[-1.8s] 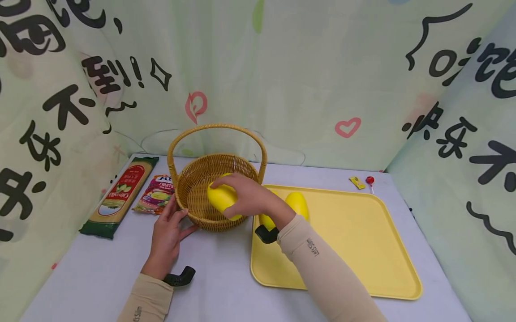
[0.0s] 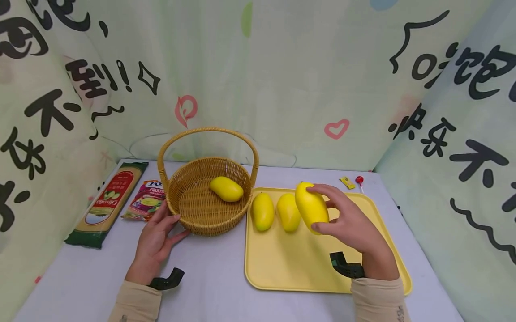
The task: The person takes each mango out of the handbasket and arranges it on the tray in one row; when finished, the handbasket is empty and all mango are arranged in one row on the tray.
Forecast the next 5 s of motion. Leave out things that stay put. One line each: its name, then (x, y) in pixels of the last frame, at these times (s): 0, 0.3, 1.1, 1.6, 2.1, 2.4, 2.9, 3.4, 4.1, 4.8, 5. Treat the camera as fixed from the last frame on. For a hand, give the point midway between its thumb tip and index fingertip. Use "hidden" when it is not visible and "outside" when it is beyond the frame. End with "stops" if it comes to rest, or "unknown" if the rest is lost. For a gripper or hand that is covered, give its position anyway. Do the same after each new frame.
yellow mango: (312, 207) (320, 211) (326, 206) (327, 203) (325, 204) (322, 204) (318, 207) (316, 209) stops
right hand: (314, 206) (323, 208) (328, 205) (327, 203) (326, 204) (322, 204) (317, 207) (315, 209) stops

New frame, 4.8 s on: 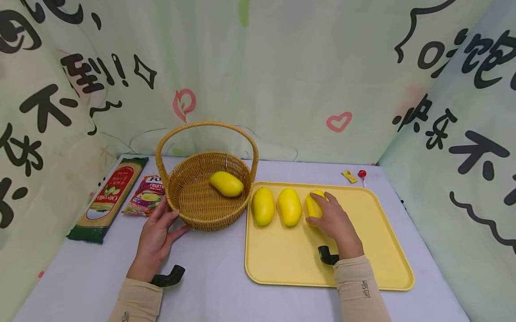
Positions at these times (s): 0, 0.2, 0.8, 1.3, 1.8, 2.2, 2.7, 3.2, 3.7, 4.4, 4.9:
right hand: (315, 206) (315, 206) (317, 205) (318, 204) (316, 207) (307, 208) (270, 210) (242, 198) (229, 185) (222, 185) (222, 186)

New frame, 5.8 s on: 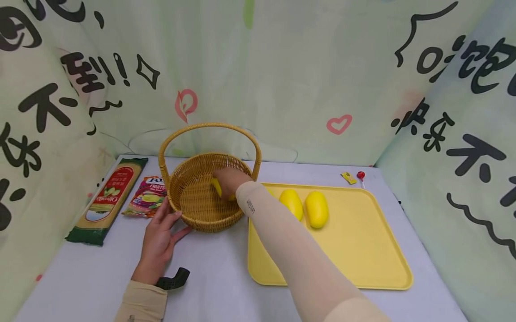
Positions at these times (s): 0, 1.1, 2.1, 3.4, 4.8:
yellow mango: (225, 186) (220, 184) (225, 184) (239, 188) (301, 213)
right hand: (225, 188) (222, 182) (225, 180) (243, 185) (303, 211)

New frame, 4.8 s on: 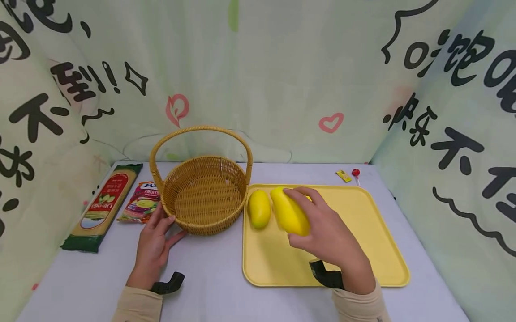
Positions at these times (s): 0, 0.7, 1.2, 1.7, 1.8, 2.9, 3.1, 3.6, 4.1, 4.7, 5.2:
yellow mango: (290, 212) (310, 208) (323, 204) (334, 201) (335, 202) (336, 205) (336, 206) (335, 209) stops
right hand: (294, 210) (312, 205) (325, 201) (335, 198) (336, 199) (338, 202) stops

